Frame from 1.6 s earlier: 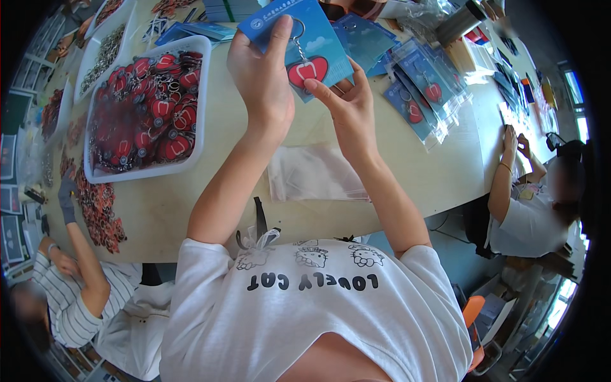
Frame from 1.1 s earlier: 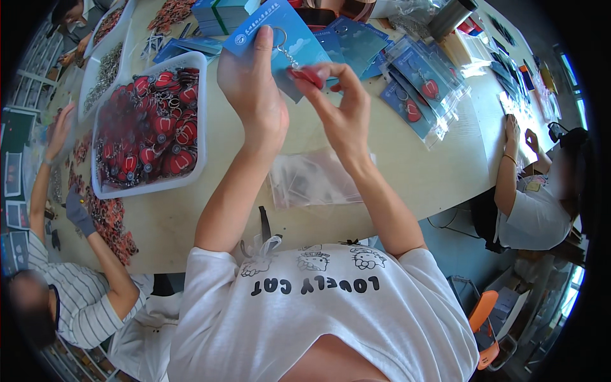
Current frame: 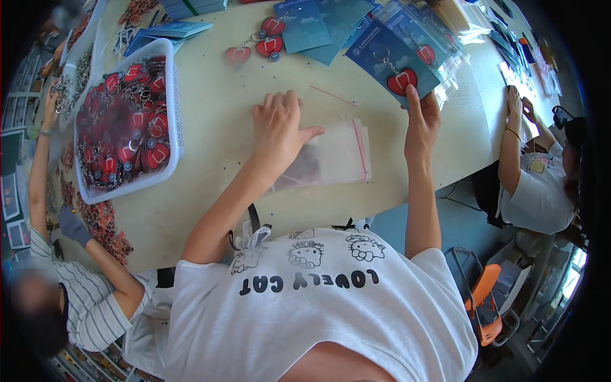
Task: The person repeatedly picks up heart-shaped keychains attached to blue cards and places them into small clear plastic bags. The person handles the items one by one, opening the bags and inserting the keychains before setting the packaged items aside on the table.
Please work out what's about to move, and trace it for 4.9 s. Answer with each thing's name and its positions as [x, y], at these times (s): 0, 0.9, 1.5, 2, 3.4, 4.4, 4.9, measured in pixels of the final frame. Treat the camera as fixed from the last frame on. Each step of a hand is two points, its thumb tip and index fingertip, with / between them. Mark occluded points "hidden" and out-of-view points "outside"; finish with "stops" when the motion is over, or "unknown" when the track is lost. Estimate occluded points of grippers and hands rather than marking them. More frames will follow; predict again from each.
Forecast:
blue card with heart keychain: [391, 65] [388, 66] [382, 87] [384, 75] [318, 126] [413, 61] [422, 81]
clear plastic bag: [320, 153] [311, 132] [311, 134] [310, 129] [325, 126] [421, 67] [426, 88]
stack of bagged keychain cards: [422, 43] [422, 43] [422, 43] [422, 43] [422, 43] [426, 51] [441, 76]
left hand: [318, 130]/[297, 103] [314, 107]/[310, 104] [325, 108]/[319, 106] [324, 101]/[316, 100] [358, 107]/[356, 90] [403, 88]/[421, 67] [407, 105]/[429, 91]
right hand: [412, 87]/[410, 79] [418, 79]/[410, 71] [416, 82]/[408, 71] [415, 73]/[410, 67] [377, 120]/[375, 100] [406, 18]/[413, 6] [450, 46]/[456, 39]

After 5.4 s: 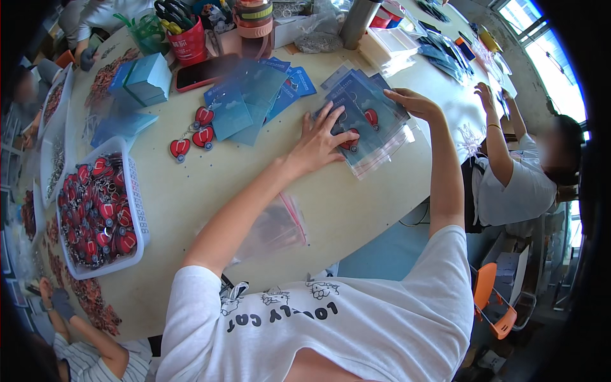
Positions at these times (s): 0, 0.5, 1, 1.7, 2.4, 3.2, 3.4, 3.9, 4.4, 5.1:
stack of bagged keychain cards: [366, 117] [355, 105] [348, 106] [439, 68] hidden hidden hidden hidden hidden hidden
bagged keychain card: hidden hidden [407, 120] [407, 120] [407, 120] [441, 55] [428, 58] hidden hidden hidden
pile of loose blue cards: [253, 98] [253, 98] [253, 98] [253, 98] [253, 98] [253, 98] [253, 98] [259, 90] [247, 115] [258, 111]
left hand: [342, 159]/[355, 138] [343, 156]/[352, 135] [341, 133]/[335, 128] [443, 81]/[447, 75] [388, 82]/[395, 76] [262, 268]/[241, 214] [263, 261]/[240, 219] [235, 142]/[204, 113] [221, 153]/[193, 129] [197, 149]/[191, 139]
right hand: [386, 92]/[390, 96] [368, 124]/[373, 78] [359, 137]/[355, 98] [424, 93]/[425, 73] [421, 100]/[436, 91] [436, 60]/[436, 50] [427, 70]/[428, 50] [275, 61]/[278, 49] [232, 96]/[243, 83] [216, 91]/[220, 82]

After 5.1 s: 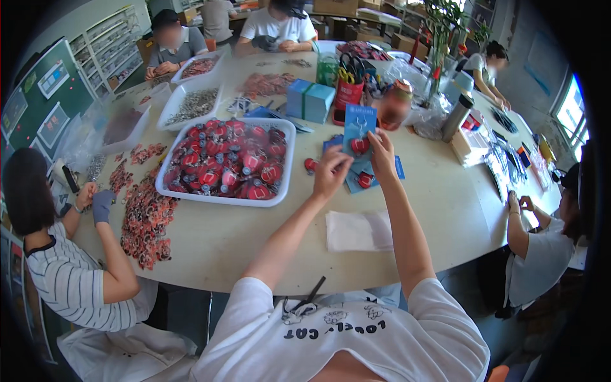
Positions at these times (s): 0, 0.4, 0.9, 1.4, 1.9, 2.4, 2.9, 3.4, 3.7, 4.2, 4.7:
blue card with heart keychain: [360, 132] [353, 144] [342, 147] [338, 149] [347, 157] [342, 147] [341, 142] [341, 141] [353, 153] [411, 185] [400, 210]
clear plastic bag: hidden hidden hidden hidden hidden hidden [379, 198] [379, 198] [379, 198] [372, 230] [369, 223]
left hand: [348, 160]/[346, 151] [354, 142]/[355, 141] [337, 141]/[345, 148] [330, 143]/[337, 140] [350, 154]/[352, 150] [343, 149]/[353, 147] [339, 144]/[347, 137] [339, 142]/[344, 133] [350, 150]/[353, 142] [364, 234]/[362, 216] [356, 219]/[354, 211]
right hand: [369, 132]/[371, 128] [372, 146]/[373, 140] [354, 173]/[367, 147] [368, 170]/[364, 160] [365, 182]/[386, 162] [365, 167]/[366, 162] [373, 162]/[367, 157] [376, 158]/[372, 168] [382, 164]/[378, 168] [429, 197]/[422, 200] [420, 211]/[415, 214]

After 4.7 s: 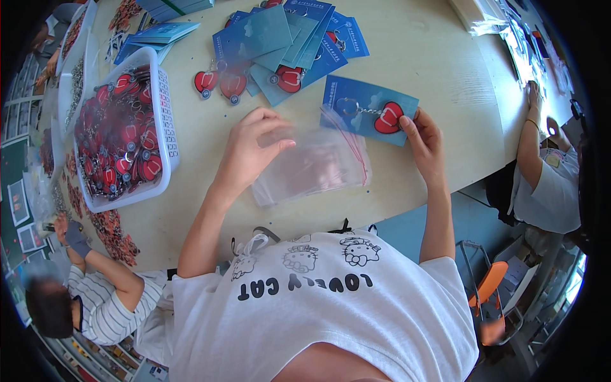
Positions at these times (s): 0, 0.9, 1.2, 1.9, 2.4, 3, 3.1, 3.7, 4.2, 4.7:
blue card with heart keychain: [369, 111] [363, 103] [364, 100] [288, 153] [280, 157] [405, 39] [397, 10] stops
clear plastic bag: [310, 155] [293, 151] [286, 153] [283, 153] [276, 159] [407, 43] [400, 20] stops
blue backing card: [252, 36] [252, 36] [252, 36] [252, 36] [252, 36] [252, 36] [260, 36] [299, 164] [287, 277] [178, 172]
left hand: [293, 144]/[288, 132] [295, 139]/[290, 138] [294, 138]/[290, 136] [310, 148]/[307, 138] [314, 144]/[312, 132] [232, 35]/[213, 29] [231, 37]/[213, 35] [284, 149]/[275, 125] [246, 297]/[251, 286] [159, 159]/[142, 153]
right hand: [403, 115]/[397, 116] [412, 87]/[403, 87] [411, 84]/[407, 90] [342, 129]/[351, 127] [343, 138]/[351, 131] [450, 71]/[444, 66] [448, 69]/[444, 65] [243, 60]/[225, 49] [150, 131]/[142, 133] [145, 81]/[138, 77]

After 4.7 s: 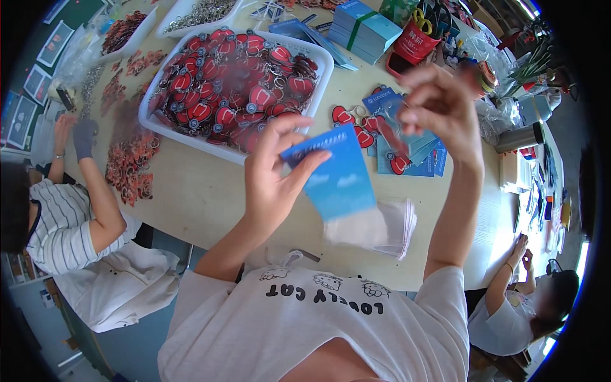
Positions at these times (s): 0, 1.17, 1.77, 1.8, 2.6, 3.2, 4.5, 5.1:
blue backing card: [332, 174] [374, 168] [378, 163] [376, 162] [403, 148] [400, 138] [436, 199] [427, 208]
red heart keychain: [391, 134] [360, 187] [366, 184] [366, 184] [386, 171] [403, 168] [447, 212] [444, 217]
clear plastic bag: [370, 227] [370, 227] [370, 227] [370, 227] [370, 227] [370, 227] [379, 222] [381, 218]
left hand: [325, 153]/[309, 133] [366, 137]/[360, 125] [365, 143]/[369, 130] [364, 142]/[366, 128] [395, 126]/[392, 114] [388, 118]/[384, 106] [377, 204]/[373, 202] [388, 205]/[383, 202]
right hand: [400, 113]/[396, 104] [382, 144]/[397, 119] [393, 147]/[408, 121] [391, 149]/[405, 121] [384, 196]/[410, 157] [403, 184]/[406, 177] [459, 216]/[451, 213] [456, 213]/[454, 216]

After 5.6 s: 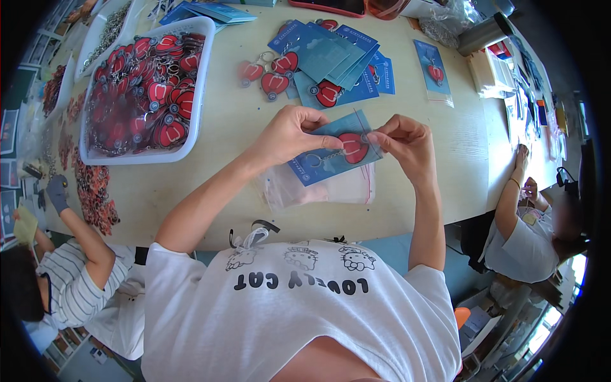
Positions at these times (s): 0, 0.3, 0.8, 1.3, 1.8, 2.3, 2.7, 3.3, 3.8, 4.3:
blue backing card: [331, 149] [319, 160] [436, 82] stops
red heart keychain: [351, 148] [340, 159] [439, 92] stops
clear plastic bag: [334, 149] [326, 159] [439, 90] stops
blue card with heart keychain: [286, 40] [286, 40] [290, 38] [352, 24] [381, 34] [377, 37] [402, 87] [391, 113] [387, 102] [347, 135]
clear plastic bag: hidden hidden [317, 173] [317, 173] [317, 173] [317, 173] [332, 172] [320, 166] [317, 158] [318, 152]
left hand: [341, 147]/[338, 138] [347, 151]/[345, 141] [294, 35]/[276, 34] outside outside outside [327, 154]/[313, 134] [309, 143]/[309, 141] [306, 137]/[306, 130] [322, 139]/[318, 133]
right hand: [368, 140]/[371, 133] [377, 145]/[376, 136] [443, 121]/[443, 133] [351, 98]/[352, 82] [342, 88]/[389, 55] [391, 78]/[389, 68] [425, 114]/[425, 104] [419, 127]/[418, 117] [419, 118]/[417, 108] [375, 132]/[373, 122]

